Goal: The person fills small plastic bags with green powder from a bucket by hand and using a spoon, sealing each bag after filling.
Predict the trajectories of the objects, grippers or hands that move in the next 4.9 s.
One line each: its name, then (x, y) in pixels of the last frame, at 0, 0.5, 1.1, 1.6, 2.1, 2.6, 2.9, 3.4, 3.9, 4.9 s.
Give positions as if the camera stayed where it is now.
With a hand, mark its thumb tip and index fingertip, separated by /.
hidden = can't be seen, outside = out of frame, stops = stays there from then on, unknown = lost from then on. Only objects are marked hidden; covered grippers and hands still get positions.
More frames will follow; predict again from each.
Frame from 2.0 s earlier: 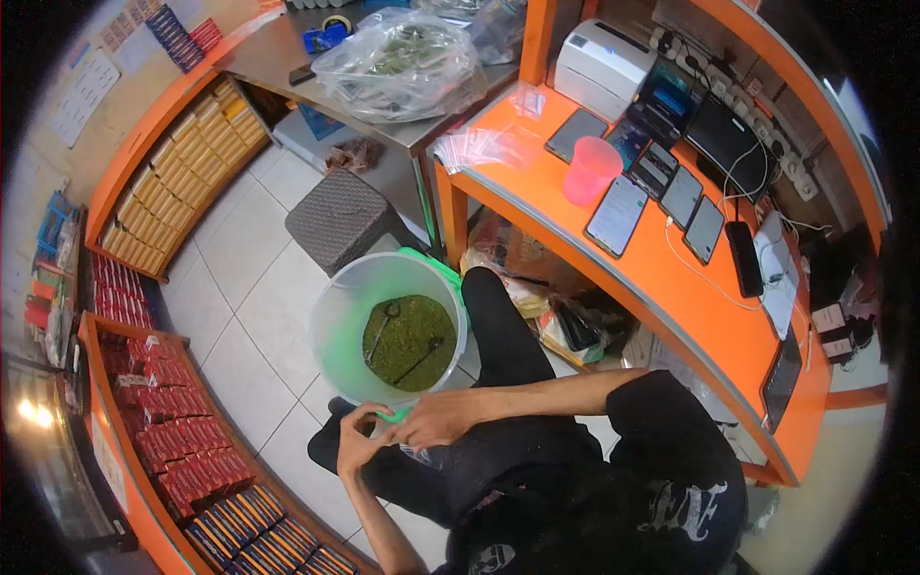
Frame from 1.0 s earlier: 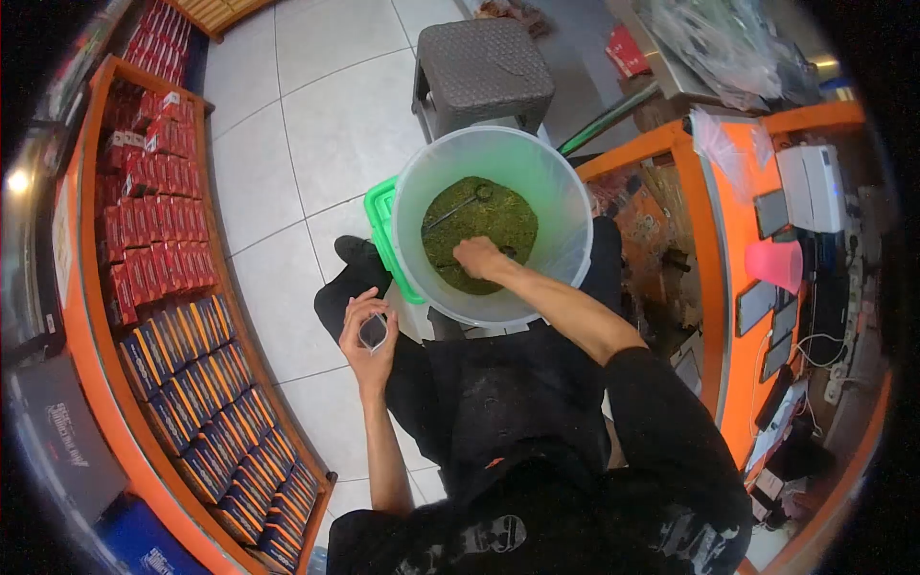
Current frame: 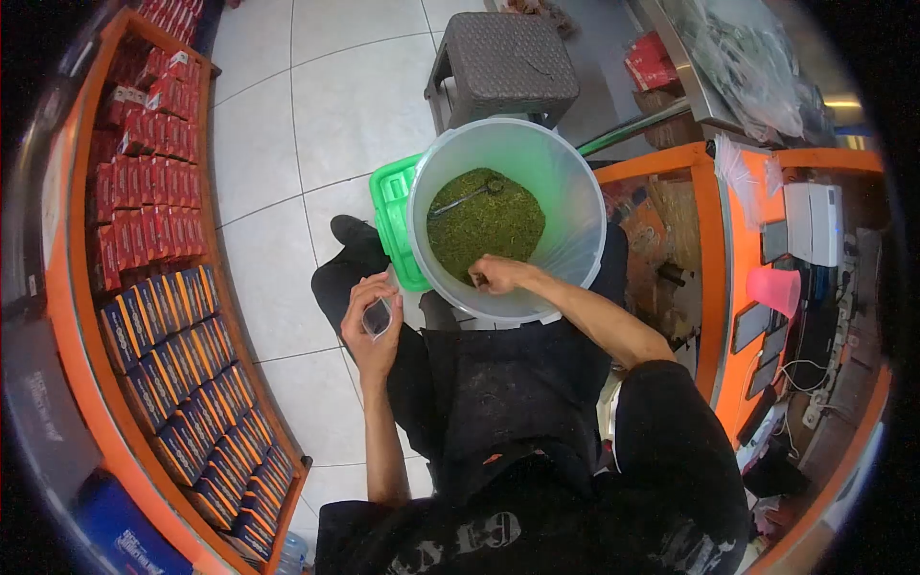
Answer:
black long-handled measuring spoon: (479, 279) (514, 233) (563, 211) (537, 272) hidden hidden hidden hidden hidden hidden
small clear zip bag: (377, 318) (421, 349) (490, 274) (501, 264) (495, 267) (540, 284) (536, 301) (525, 279) (544, 296) (550, 320)
left hand: (399, 296)/(390, 292) (445, 329)/(440, 325) (501, 276)/(496, 257) (518, 268)/(513, 253) (505, 269)/(508, 253) (524, 311)/(493, 239) (546, 310)/(538, 279) (535, 295)/(533, 284) (523, 295)/(527, 289) (557, 328)/(549, 322)
right hand: (482, 289)/(476, 283) (530, 228)/(530, 234) (607, 215)/(599, 216) (565, 310)/(557, 300) (563, 307)/(569, 274) (564, 287)/(565, 285) (565, 307)/(564, 302) (574, 304)/(607, 252) (558, 289)/(557, 294) (558, 306)/(557, 310)

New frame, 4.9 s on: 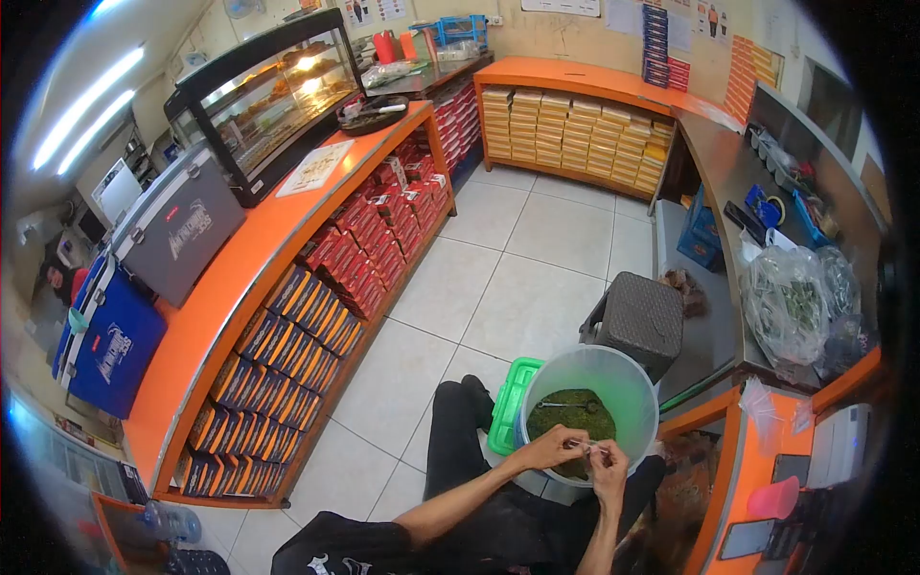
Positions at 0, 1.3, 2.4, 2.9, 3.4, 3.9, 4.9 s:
small clear zip bag: hidden hidden (589, 467) (555, 448) (547, 432) (561, 453) (532, 468)
left hand: (587, 448)/(584, 449) (556, 456)/(559, 457) (597, 441)/(600, 439) (563, 446)/(571, 425) (554, 416)/(544, 397) (553, 458)/(553, 460) (526, 468)/(542, 448)
right hand: (594, 446)/(592, 452) (767, 431)/(772, 431) (575, 461)/(587, 452) (563, 458)/(569, 435) (556, 447)/(554, 452) (558, 466)/(562, 468) (536, 476)/(533, 473)

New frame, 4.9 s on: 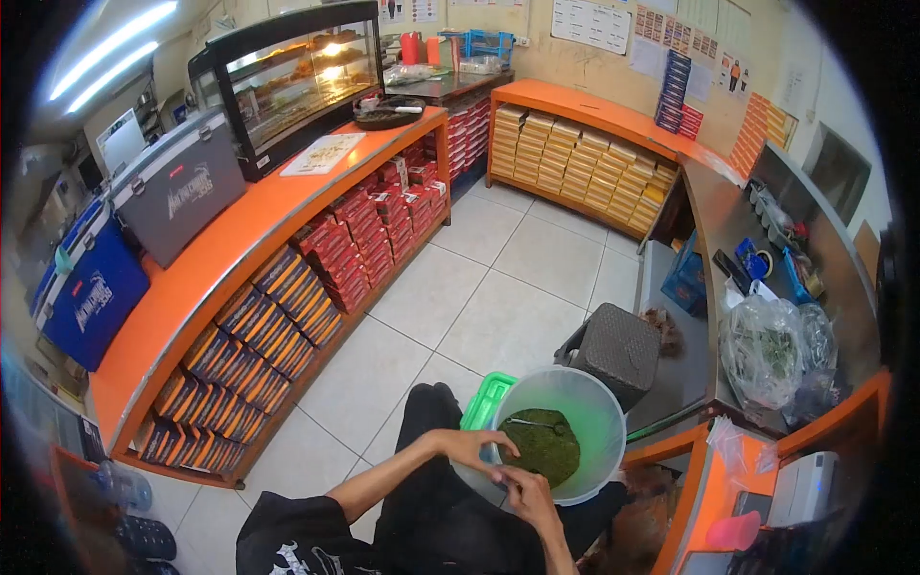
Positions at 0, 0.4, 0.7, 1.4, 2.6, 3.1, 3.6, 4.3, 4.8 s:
black long-handled measuring spoon: (533, 463) (533, 463) (525, 460) (516, 457) (544, 463) (589, 442) (610, 429) (590, 430) (541, 435)
small clear zip bag: (502, 476) (492, 461) (468, 438) (453, 414) (466, 425) (532, 427) (559, 427) (536, 418) (541, 439)
left hand: (496, 475)/(513, 457) (483, 471)/(504, 455) (484, 444)/(484, 438) (469, 420)/(469, 413) (483, 429)/(483, 423) (545, 431)/(546, 426) (562, 429)/(567, 420) (546, 427)/(547, 419) (547, 460)/(557, 450)
right hand: (503, 485)/(501, 481) (489, 483)/(485, 458) (552, 432)/(550, 427) (509, 445)/(509, 447) (553, 449)/(552, 451) (610, 434)/(607, 438) (639, 423)/(637, 426) (609, 445)/(610, 436) (551, 458)/(553, 454)

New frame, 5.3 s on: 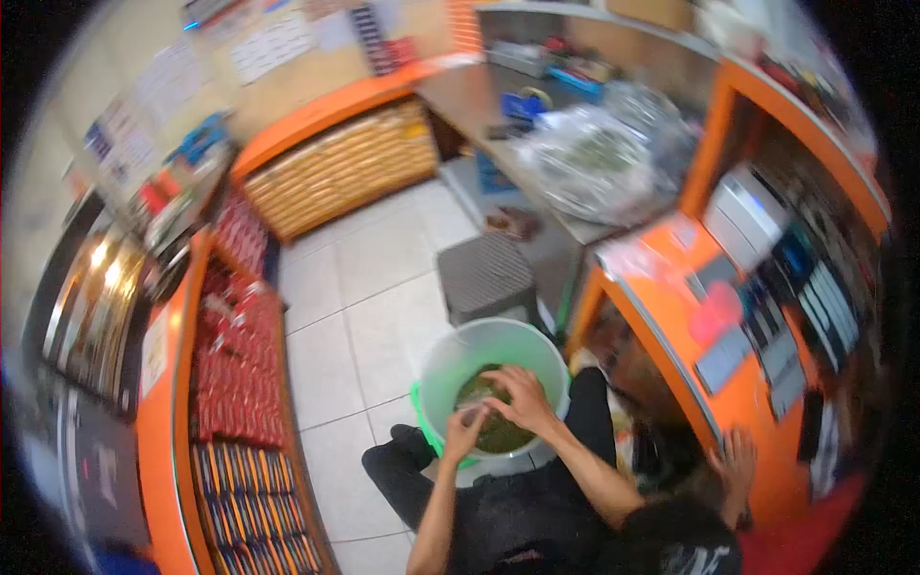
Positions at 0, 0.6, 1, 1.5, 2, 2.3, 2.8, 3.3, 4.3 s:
small clear zip bag: (471, 414) (484, 409) (482, 413) (490, 417) (492, 438) hidden hidden hidden hidden
left hand: (485, 410)/(486, 405) (486, 410)/(487, 403) (466, 407)/(474, 408) (475, 413)/(482, 417) (480, 425)/(486, 424) (460, 422)/(468, 411) (455, 427)/(457, 411) (483, 417)/(486, 403) (433, 424)/(418, 424)
right hand: (488, 398)/(487, 375) (493, 399)/(503, 377) (490, 403)/(489, 408) (492, 405)/(493, 408) (494, 419)/(493, 422) (554, 348)/(548, 347) (658, 245)/(662, 237) (676, 289)/(674, 291) (469, 443)/(474, 440)

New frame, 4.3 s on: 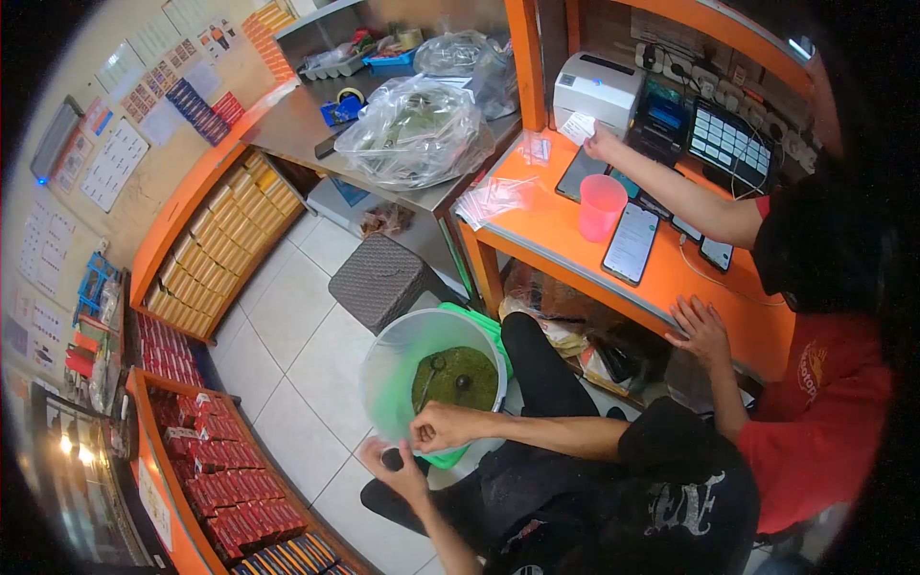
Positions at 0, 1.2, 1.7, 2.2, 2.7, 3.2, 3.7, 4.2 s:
black long-handled measuring spoon: (459, 394) (459, 394) (459, 394) (459, 394) (459, 393) (465, 424) (445, 399) (422, 372)
small clear zip bag: (397, 453) (396, 478) (415, 491) (381, 490) (378, 489) (383, 491) (395, 498) (393, 468)
left hand: (378, 447)/(366, 453) (405, 472)/(403, 476) (422, 488)/(407, 473) (391, 476)/(381, 476) (388, 474)/(379, 475) (390, 475)/(382, 475) (403, 482)/(396, 483) (400, 454)/(391, 455)
right hand: (418, 448)/(422, 443) (427, 491)/(425, 483) (439, 490)/(419, 494) (416, 418)/(417, 418) (447, 420)/(451, 420) (463, 428)/(463, 422) (430, 380)/(436, 385) (412, 357)/(419, 364)

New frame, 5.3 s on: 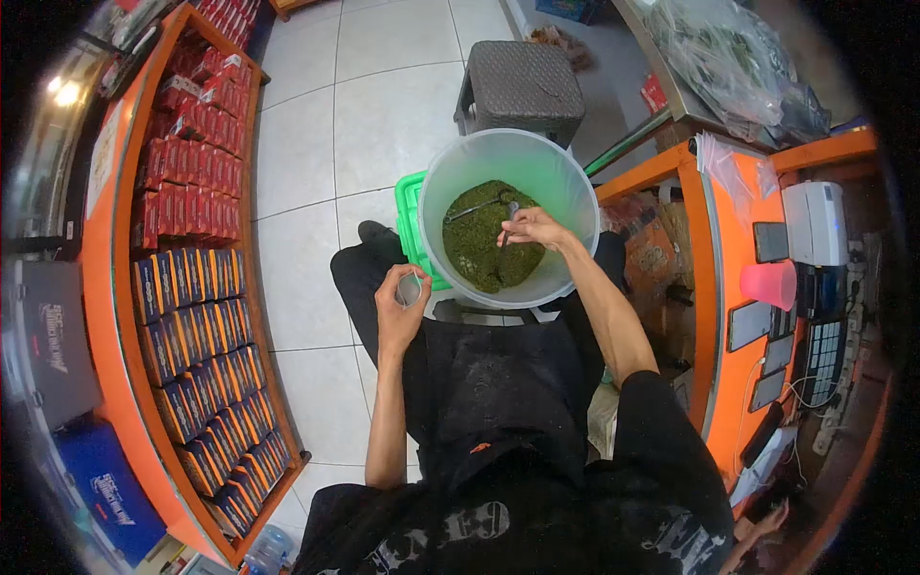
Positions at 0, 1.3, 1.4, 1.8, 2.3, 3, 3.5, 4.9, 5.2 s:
black long-handled measuring spoon: (505, 244) (534, 254) (524, 271) (562, 240) hidden hidden hidden (541, 275) (541, 275)
small clear zip bag: (408, 290) (486, 235) (486, 238) (477, 233) (503, 232) (517, 248) (516, 264) hidden hidden
left hand: (428, 280)/(420, 274) (496, 240)/(490, 222) (497, 243)/(493, 227) (493, 238)/(486, 228) (504, 241)/(512, 237) (506, 237)/(510, 240) (499, 243)/(503, 259) (516, 254)/(531, 248) (492, 255)/(506, 254)
right hand: (504, 225)/(509, 232) (540, 267)/(535, 261) (541, 285)/(532, 278) (584, 256)/(584, 244) (532, 241)/(551, 206) (541, 238)/(546, 226) (536, 247)/(537, 255) (787, 136)/(806, 127) (742, 193)/(742, 197)

